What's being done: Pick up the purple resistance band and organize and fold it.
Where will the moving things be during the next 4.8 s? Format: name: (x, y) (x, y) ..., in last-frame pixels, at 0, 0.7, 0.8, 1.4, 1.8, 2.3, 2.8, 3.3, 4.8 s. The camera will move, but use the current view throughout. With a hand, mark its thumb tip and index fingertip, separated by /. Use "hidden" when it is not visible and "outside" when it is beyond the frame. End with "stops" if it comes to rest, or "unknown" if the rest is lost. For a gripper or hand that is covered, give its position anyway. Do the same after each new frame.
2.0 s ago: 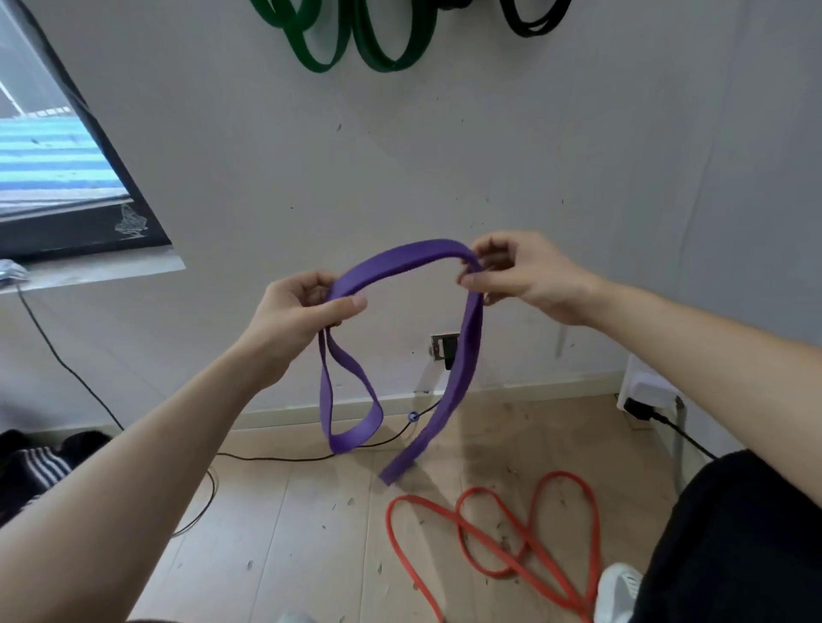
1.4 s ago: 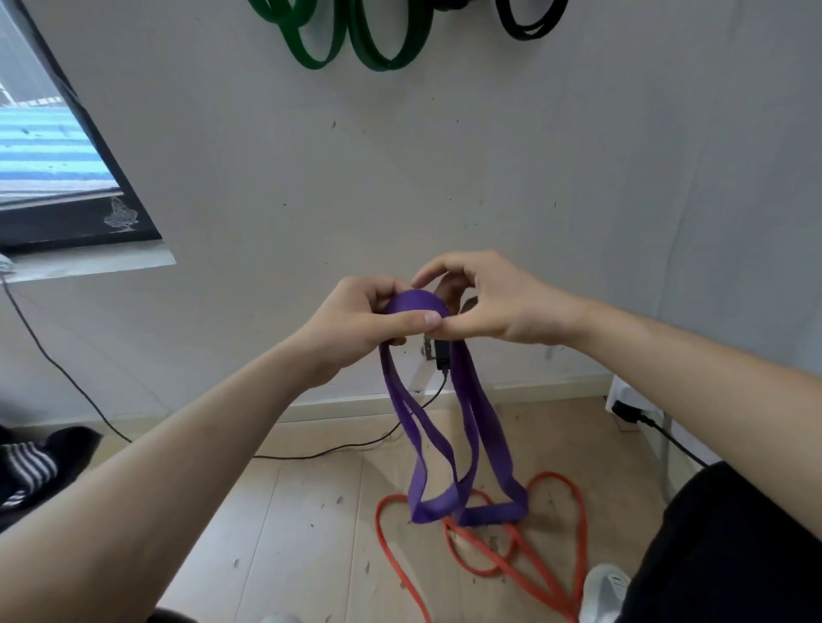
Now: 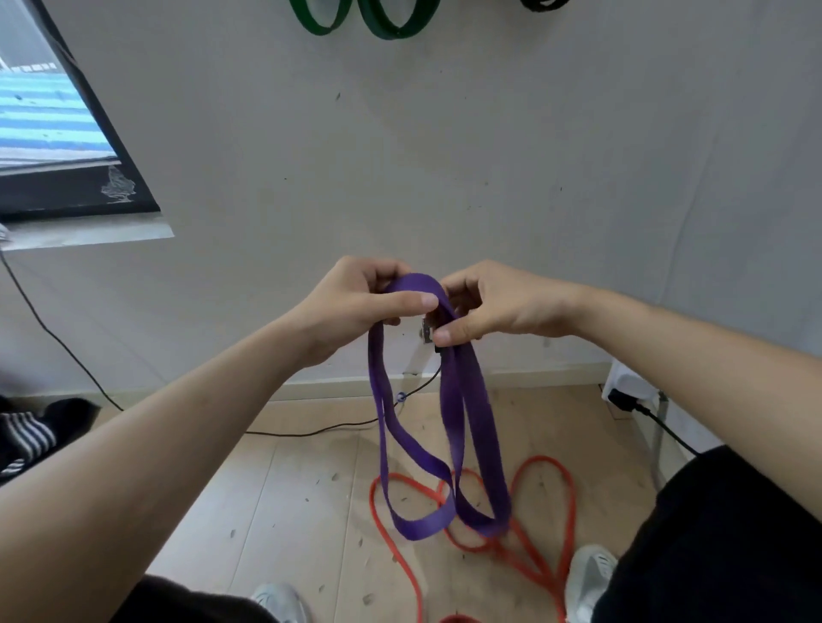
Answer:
purple resistance band: (419, 285) (396, 241) (400, 246) (411, 270) (359, 234) (345, 278) (349, 281) (355, 282) (418, 253)
left hand: (435, 301)/(427, 299) (370, 275)/(356, 266) (378, 281)/(368, 268) (409, 260)/(401, 272) (343, 222)/(343, 233) (323, 244)/(320, 258) (329, 254)/(323, 269) (330, 263)/(324, 276) (413, 338)/(406, 318)
right hand: (432, 340)/(432, 324) (441, 292)/(435, 287) (438, 284)/(428, 279) (443, 359)/(423, 344) (462, 414)/(448, 404) (497, 295)/(486, 286) (508, 293)/(529, 283) (541, 326)/(561, 305) (454, 224)/(454, 205)

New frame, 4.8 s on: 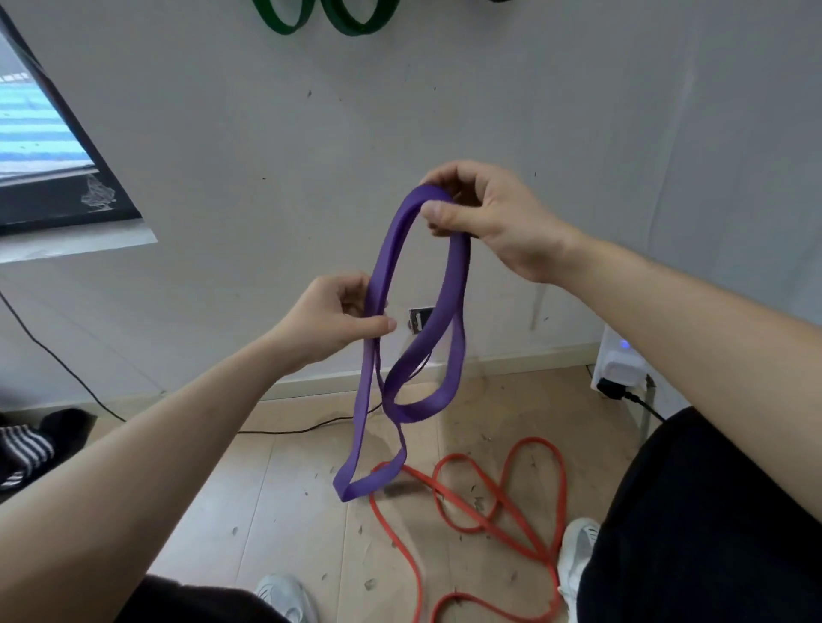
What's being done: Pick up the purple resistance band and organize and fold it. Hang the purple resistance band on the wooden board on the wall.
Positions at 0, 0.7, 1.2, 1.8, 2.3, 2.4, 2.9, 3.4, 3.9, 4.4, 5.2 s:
purple resistance band: (392, 244) (421, 199) (402, 228) (414, 274) (418, 247) (410, 238) (410, 271) (413, 235) (409, 226) (399, 169) outside
left hand: (392, 326)/(385, 308) (403, 217)/(398, 205) (407, 244)/(404, 228) (456, 299)/(440, 267) (435, 265)/(429, 260) (429, 259)/(425, 256) (426, 296)/(423, 284) (423, 291)/(417, 272) (408, 248)/(406, 229) (401, 193)/(400, 173) outside
right hand: (422, 213)/(422, 195) (468, 296)/(453, 280) (404, 255)/(383, 206) (450, 193)/(447, 169) (538, 151)/(535, 137) (538, 181)/(531, 172) (426, 293)/(419, 272) (481, 173)/(470, 169) (477, 300)/(463, 294) (419, 200)/(415, 163) outside

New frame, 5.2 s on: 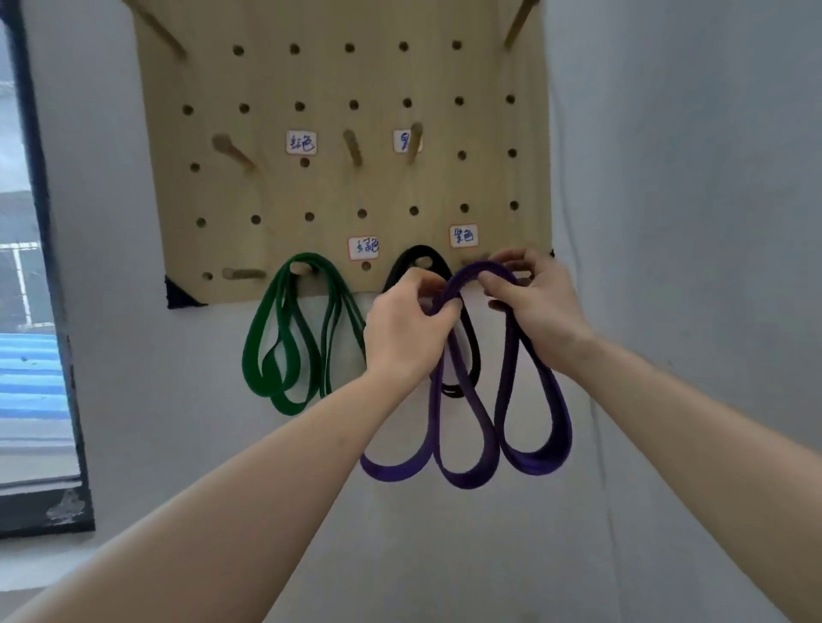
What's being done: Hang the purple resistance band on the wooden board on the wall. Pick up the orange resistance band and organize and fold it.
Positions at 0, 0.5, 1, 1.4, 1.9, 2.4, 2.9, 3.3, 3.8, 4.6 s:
purple resistance band: (473, 272) (494, 248) (490, 247) (492, 248) (420, 536) stops
left hand: (455, 294)/(448, 282) (466, 248)/(462, 250) (462, 271)/(469, 240) (471, 282)/(468, 250) (429, 573)/(417, 526) outside outside outside outside outside
right hand: (481, 274)/(489, 261) (493, 259)/(498, 249) (487, 294)/(485, 247) (488, 302)/(494, 257) (478, 524)/(476, 509) outside outside outside outside outside

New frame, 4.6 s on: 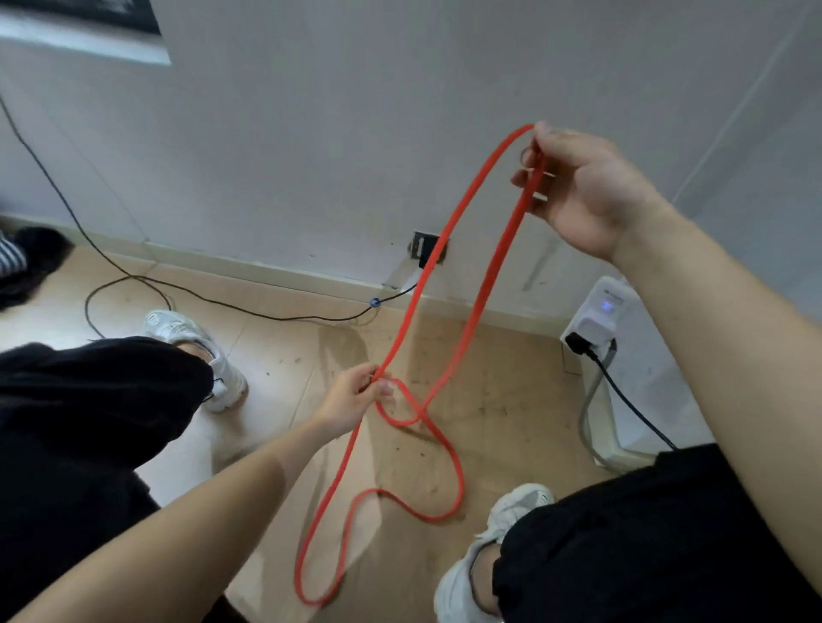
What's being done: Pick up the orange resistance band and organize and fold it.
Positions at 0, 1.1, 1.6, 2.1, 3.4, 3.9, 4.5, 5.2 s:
orange resistance band: (411, 405) (358, 329) (382, 333) (434, 319) (432, 306) (453, 270) (426, 282) (464, 247)
left hand: (380, 385)/(385, 386) (416, 138)/(412, 150) (374, 97)/(381, 109) (351, 145)/(357, 158) (369, 155)/(373, 167) (370, 215)/(369, 212) (410, 160)/(407, 171) (370, 192)/(366, 196)
right hand: (532, 129)/(535, 145) (396, 222)/(384, 200) (376, 215)/(375, 218) (444, 228)/(450, 223) (427, 244)/(429, 245) (445, 182)/(441, 179) (419, 232)/(424, 237) (457, 177)/(453, 175)

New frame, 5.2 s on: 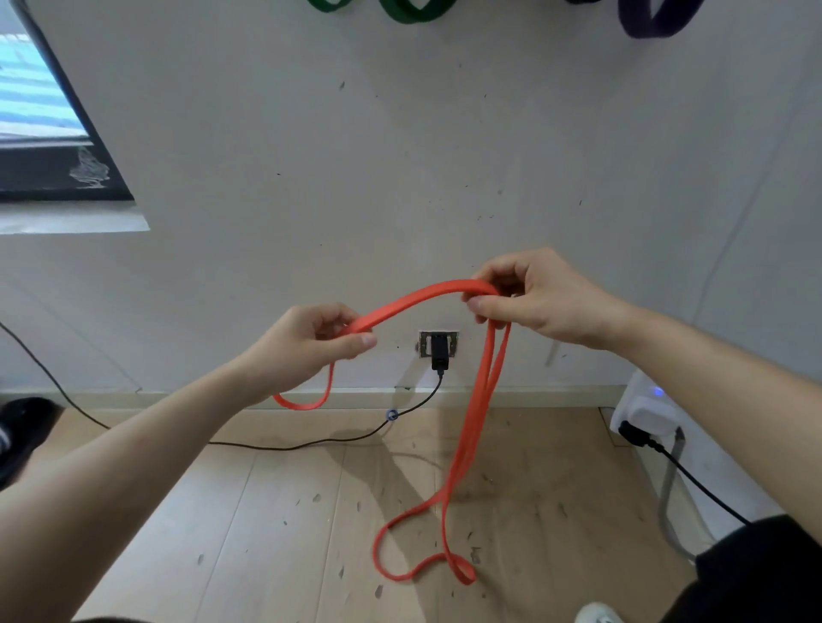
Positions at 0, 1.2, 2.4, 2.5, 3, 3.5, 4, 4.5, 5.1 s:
orange resistance band: (485, 360) (476, 271) (441, 297) (444, 290) (446, 337) (406, 299) (402, 311) (388, 311) (422, 345)
left hand: (375, 337)/(371, 338) (362, 305)/(364, 303) (340, 307)/(342, 316) (362, 327)/(353, 335) (456, 347)/(447, 355) (347, 266)/(350, 282) (322, 299)/(321, 321) (315, 301)/(320, 316) (419, 375)/(431, 355)
right hand: (471, 305)/(465, 303) (486, 305)/(483, 300) (503, 323)/(496, 317) (503, 309)/(494, 303) (455, 364)/(456, 359) (485, 394)/(493, 381) (502, 323)/(495, 326) (505, 324)/(497, 332) (484, 321)/(468, 325)

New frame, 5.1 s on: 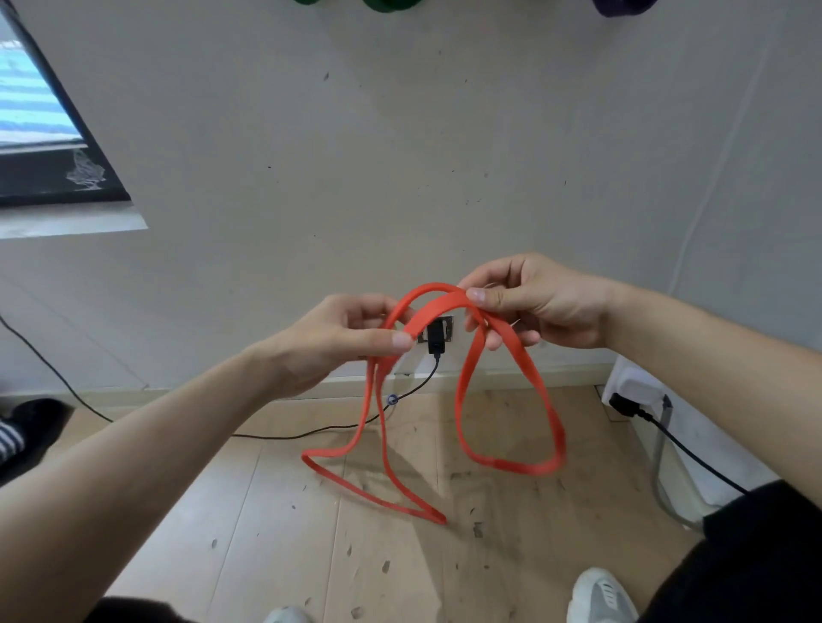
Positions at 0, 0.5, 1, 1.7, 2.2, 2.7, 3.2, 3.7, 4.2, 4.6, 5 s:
orange resistance band: (411, 321) (429, 395) (407, 375) (403, 383) (362, 357) (323, 322) (318, 328) (358, 357) (386, 377) (418, 335) (386, 326)
left hand: (407, 348)/(421, 332) (461, 371)/(456, 322) (425, 307)/(429, 298) (451, 338)/(449, 328) (369, 263)/(370, 262) (344, 240)/(343, 244) (327, 245)/(329, 255) (386, 276)/(387, 276) (420, 312)/(420, 304) (432, 322)/(434, 324) (401, 288)/(413, 282)
right hand: (469, 295)/(454, 301) (463, 307)/(452, 310) (482, 354)/(469, 351) (463, 350)/(457, 349) (493, 358)/(482, 350) (504, 294)/(505, 278) (528, 242)/(507, 252) (508, 332)/(489, 304) (432, 287)/(430, 299) (503, 172)/(487, 190) (540, 238)/(527, 249)

